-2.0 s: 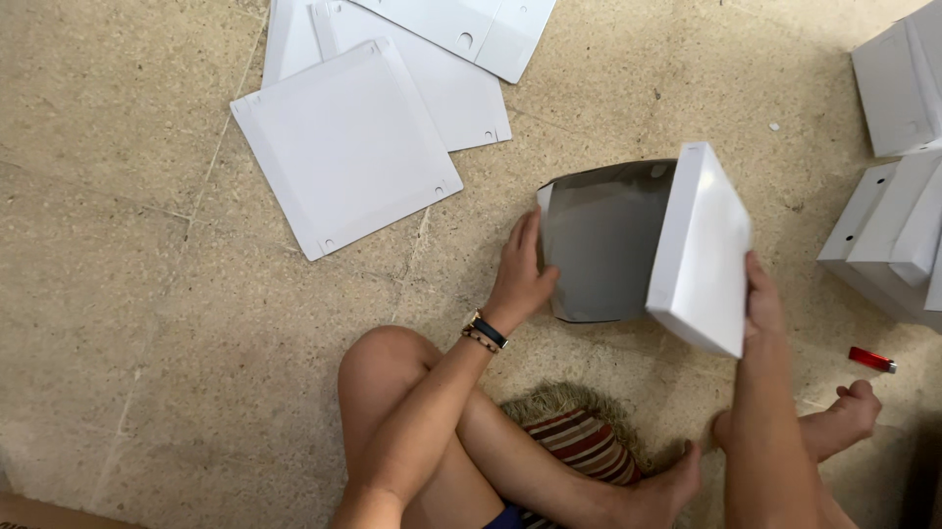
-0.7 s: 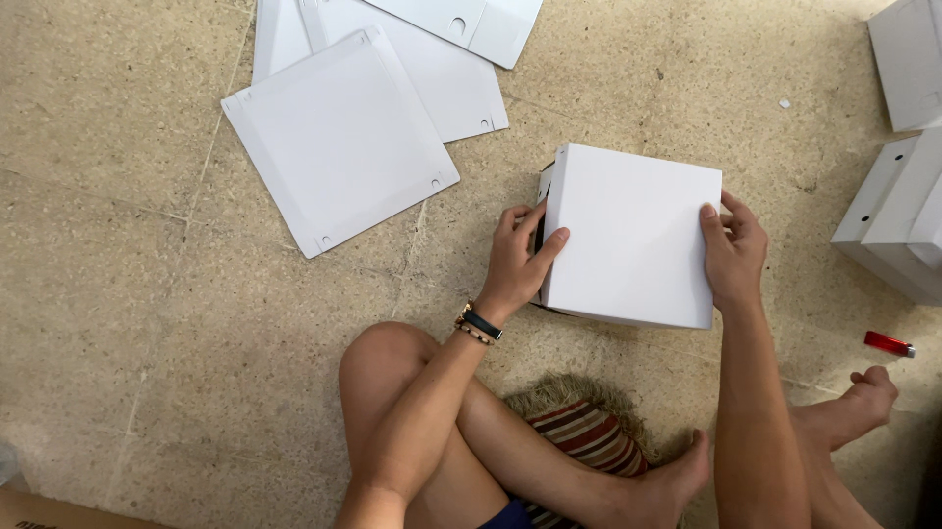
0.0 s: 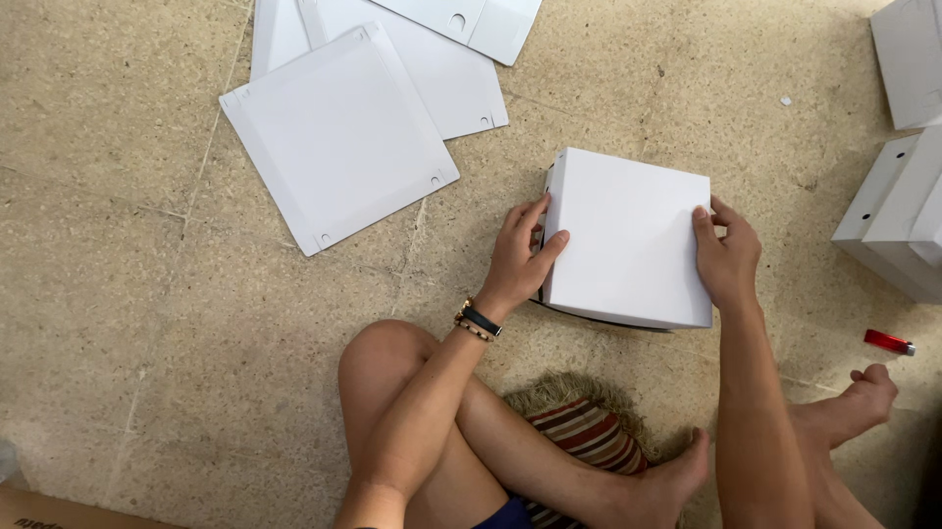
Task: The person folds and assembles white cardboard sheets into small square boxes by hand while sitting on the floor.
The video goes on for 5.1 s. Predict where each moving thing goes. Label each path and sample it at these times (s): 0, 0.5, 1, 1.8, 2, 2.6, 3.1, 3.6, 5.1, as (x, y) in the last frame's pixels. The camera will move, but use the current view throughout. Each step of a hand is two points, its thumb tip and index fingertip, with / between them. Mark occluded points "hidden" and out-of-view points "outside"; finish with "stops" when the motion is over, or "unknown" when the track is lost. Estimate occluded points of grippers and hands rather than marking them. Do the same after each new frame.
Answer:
white cardboard box base with grey inside: (618, 250) (618, 252) (622, 253) (621, 244) (622, 245) (638, 243) (634, 249) (634, 249) (622, 247)
left hand: (566, 233)/(548, 196) (562, 246)/(530, 242) (561, 298)/(539, 253) (552, 278)/(534, 248) (548, 275)/(529, 226) (600, 262)/(575, 192) (597, 262)/(571, 198) (591, 257)/(565, 200) (590, 243)/(551, 202)
right hand: (703, 208)/(712, 202) (692, 263)/(720, 273) (685, 309)/(689, 301) (663, 324)/(679, 309) (661, 321)/(673, 303) (698, 220)/(749, 208) (696, 242)/(703, 246) (695, 254)/(701, 268) (701, 191)/(711, 190)

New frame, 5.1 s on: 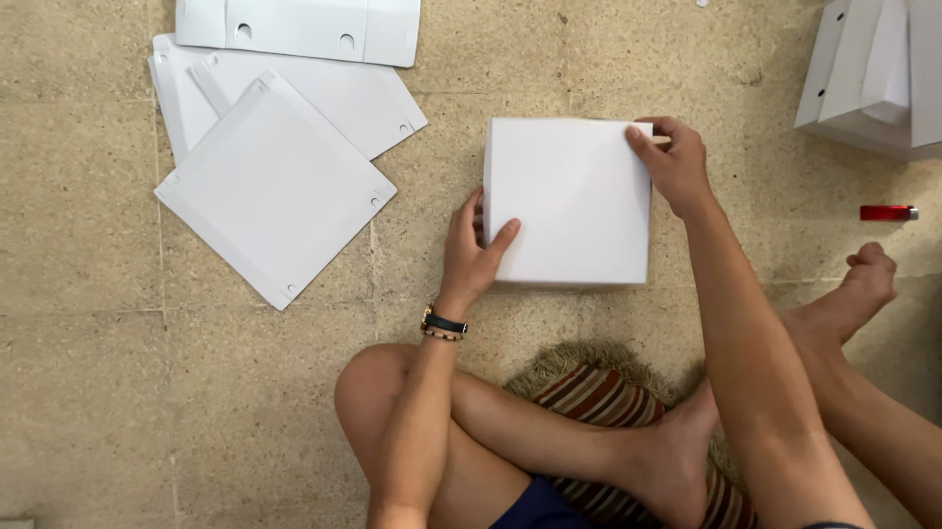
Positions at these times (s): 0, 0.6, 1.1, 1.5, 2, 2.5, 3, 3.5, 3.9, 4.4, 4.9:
white cardboard box lid: (570, 201) (553, 256) (556, 255) (559, 262) (559, 265) (559, 267) (554, 275) (553, 275) (550, 270) (553, 265) (555, 262)
white cardboard box base with grey inside: (564, 210) (553, 250) (553, 252) (554, 262) (555, 268) (555, 272) (551, 278) (550, 280) (550, 276) (553, 271) (557, 268)
left hand: (520, 220)/(479, 190) (501, 210)/(464, 180) (494, 209)/(467, 188) (490, 210)/(468, 210) (486, 206)/(472, 207) (484, 206)/(472, 211) (481, 204)/(471, 212) (476, 208)/(468, 214) (472, 206)/(467, 215) stops
right hand: (627, 129)/(640, 124) (600, 180)/(617, 192) (606, 172)/(619, 180) (598, 173)/(620, 170) (591, 178)/(608, 188) (592, 171)/(608, 186) (610, 205)/(611, 219) (622, 300)/(639, 306) (630, 301)/(637, 308) (632, 297)/(638, 307) (638, 294)/(639, 299)

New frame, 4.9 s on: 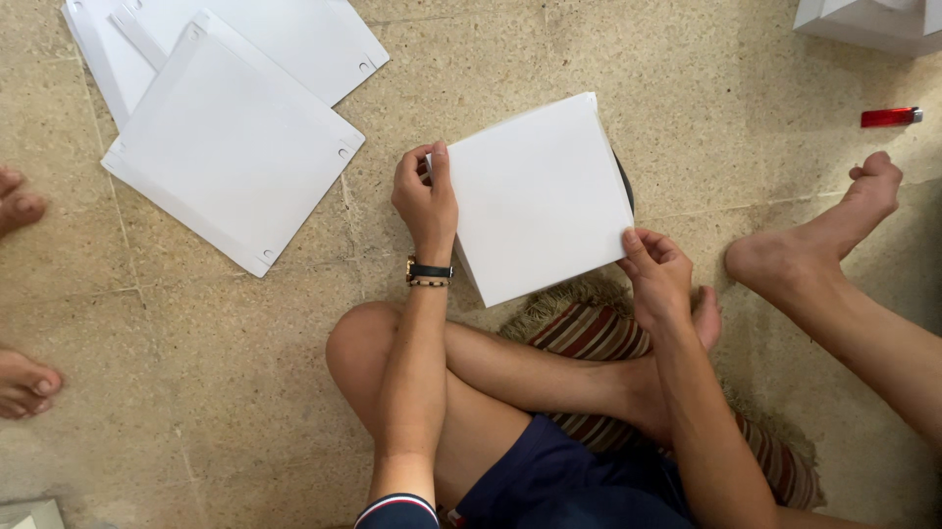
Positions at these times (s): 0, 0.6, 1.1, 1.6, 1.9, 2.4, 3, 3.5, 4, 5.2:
white cardboard box lid: (539, 200) (540, 196) (540, 198) (540, 194) (537, 195) (536, 197) (532, 206) (531, 220) (528, 221) (523, 214)
white cardboard box base with grey inside: (542, 206) (537, 202) (537, 204) (537, 201) (534, 200) (532, 202) (529, 209) (529, 222) (527, 224) (522, 218)
right hand: (627, 226)/(629, 231) (620, 222)/(628, 197) (622, 225)/(624, 198) (585, 167)/(596, 145) (590, 159)/(595, 135) (571, 102)/(576, 85) (569, 121)/(579, 100) (569, 145)/(585, 130) (572, 145)/(586, 129) (585, 261)/(604, 260)

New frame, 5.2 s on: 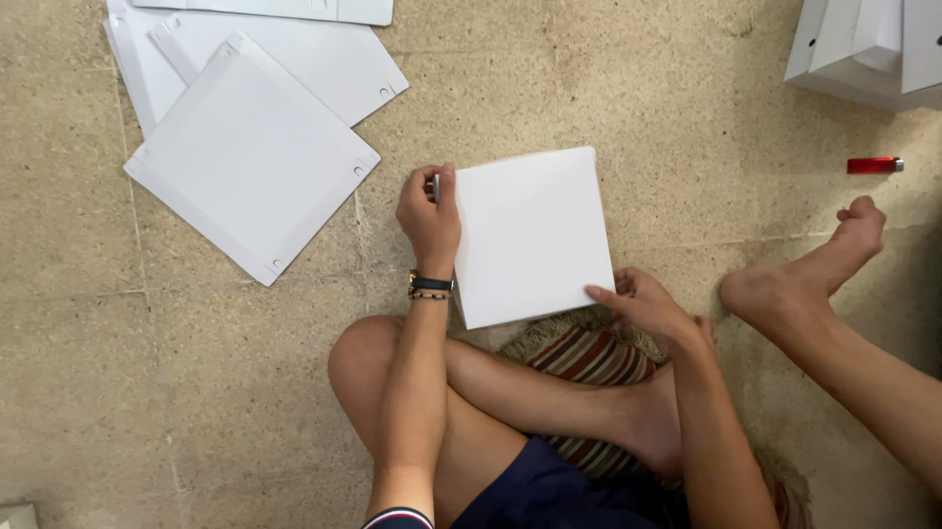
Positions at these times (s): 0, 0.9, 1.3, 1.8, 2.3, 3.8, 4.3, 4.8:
white cardboard box lid: (530, 237) (557, 151) (565, 144) (564, 145) (567, 141) (548, 218) (545, 223) (545, 225)
white cardboard box base with grey inside: (528, 241) (554, 161) (560, 154) (561, 155) (562, 151) (544, 224) stops
left hand: (446, 166)/(442, 173) (504, 235)/(476, 234) (493, 208)/(478, 216) (492, 209)/(482, 213) (492, 206)/(482, 211) (521, 198)/(449, 132) (497, 191)/(469, 145) (498, 194)/(470, 146)
right hand: (587, 285)/(605, 285) (622, 214)/(620, 227) (619, 216)/(620, 228) (620, 217)/(621, 230) (620, 216)/(619, 230) (593, 178)/(615, 135) (574, 173)/(606, 124) (490, 265)/(495, 204)

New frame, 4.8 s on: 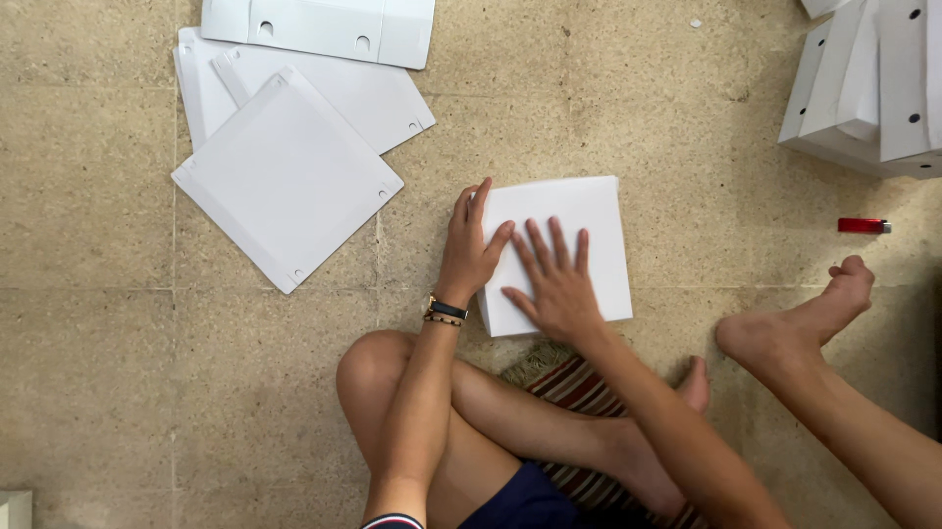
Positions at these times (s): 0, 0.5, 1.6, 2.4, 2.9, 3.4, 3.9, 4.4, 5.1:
white cardboard box lid: (553, 256) (553, 254) (574, 246) (900, 87) hidden hidden hidden hidden hidden
white cardboard box base with grey inside: (552, 260) (551, 259) (575, 203) (873, 110) hidden hidden hidden hidden hidden
left hand: (512, 224)/(489, 179) (528, 225)/(523, 181) (528, 270)/(491, 192) (473, 200)/(483, 199) (501, 216)/(488, 215) (495, 223)/(486, 217) (482, 232)/(472, 238) (475, 232)/(465, 243) (499, 229)/(479, 221)
right hand: (500, 289)/(508, 233) (564, 242)/(585, 195) (595, 278)/(613, 219) outside/(897, 156) unknown

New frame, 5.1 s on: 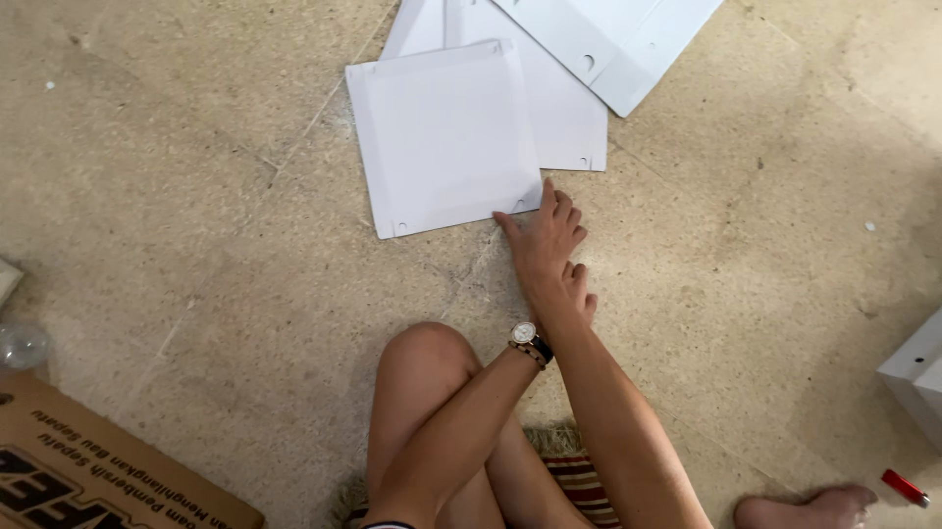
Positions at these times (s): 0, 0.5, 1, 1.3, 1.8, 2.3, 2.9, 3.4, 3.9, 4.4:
flat square cardboard sheet, white with grey back: (445, 140) (444, 140) (450, 136) (485, 108) (719, 260) (646, 319) (646, 339) (627, 357) (648, 362) (730, 233)
left hand: (593, 300)/(580, 282) (594, 301)/(579, 285) (585, 294)/(569, 287) (589, 288)/(574, 292) (523, 205)/(555, 213) (576, 278)/(579, 236) (584, 270)/(584, 256) (598, 269)/(600, 265) (618, 273)/(619, 278) (630, 262)/(633, 255)
right hand: (495, 217)/(549, 186) (497, 218)/(545, 189) (527, 196)/(537, 194) (578, 160)/(583, 157) (658, 349)/(642, 350) (617, 334)/(623, 320) (604, 260)/(609, 257) (621, 270)/(622, 269) (634, 270)/(630, 267) (779, 238)/(760, 240)

